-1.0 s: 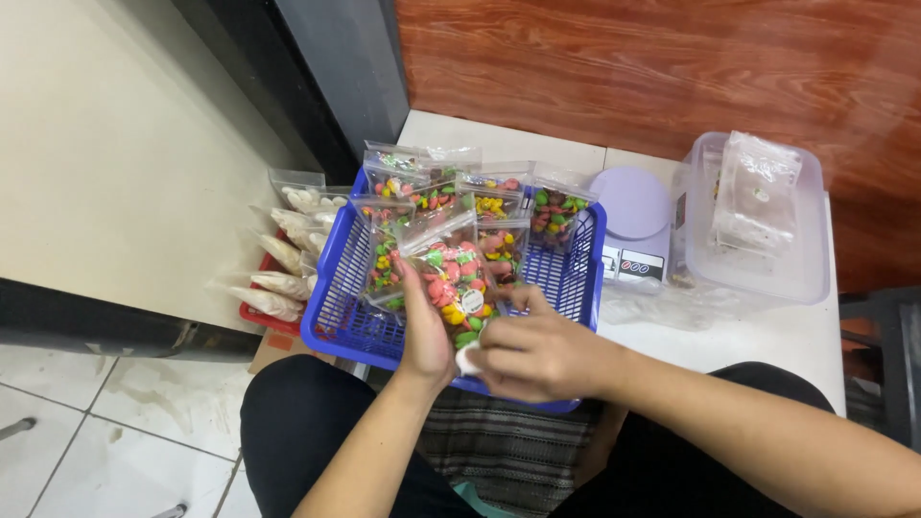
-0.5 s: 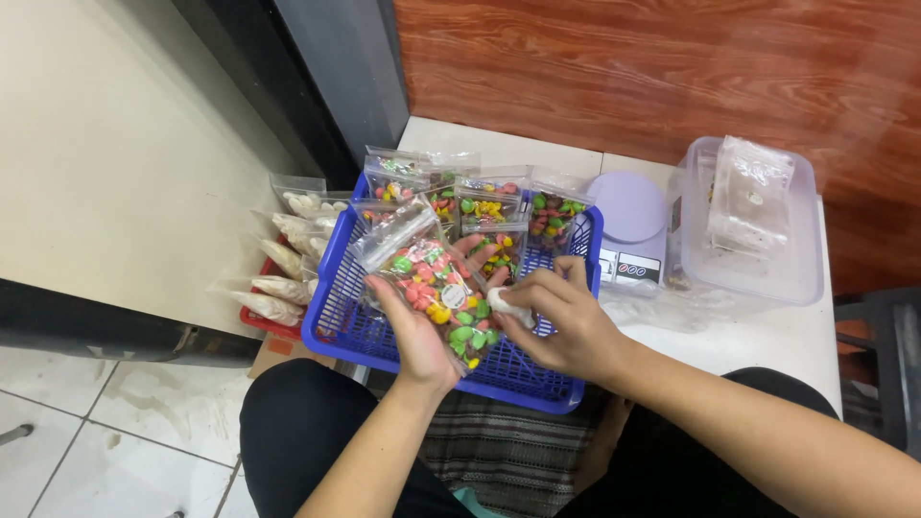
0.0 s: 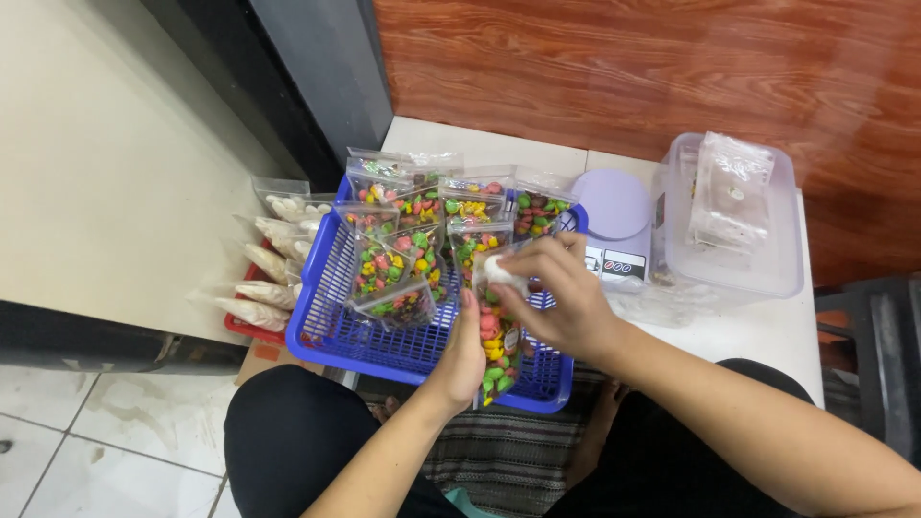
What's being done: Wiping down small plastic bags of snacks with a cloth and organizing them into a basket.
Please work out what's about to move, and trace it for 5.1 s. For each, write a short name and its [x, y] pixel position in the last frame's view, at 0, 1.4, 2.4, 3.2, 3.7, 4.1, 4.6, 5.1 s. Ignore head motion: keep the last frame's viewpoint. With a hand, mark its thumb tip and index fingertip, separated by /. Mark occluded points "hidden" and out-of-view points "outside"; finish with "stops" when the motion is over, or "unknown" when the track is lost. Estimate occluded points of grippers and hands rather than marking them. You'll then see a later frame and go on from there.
clear zip bag of colorful snacks: [492, 328] [486, 306] [487, 302] [416, 285] [410, 288] [430, 291] [521, 287] [540, 232]
small white wiping cloth: [502, 273] [506, 299] [500, 289] [489, 283] [479, 336] [549, 248] [591, 253] hidden
left hand: [454, 279]/[521, 284] [527, 303]/[500, 265] [465, 274]/[472, 241] [341, 280]/[413, 238] [328, 286]/[394, 240] [418, 281]/[432, 241] [527, 304]/[502, 255] [494, 324]/[494, 314]
right hand: [495, 287]/[497, 275] [505, 304]/[508, 292] [495, 304]/[498, 294] [480, 303]/[480, 292] [470, 340]/[472, 331] [534, 253]/[536, 242] [550, 262]/[541, 258] [574, 202]/[562, 196]

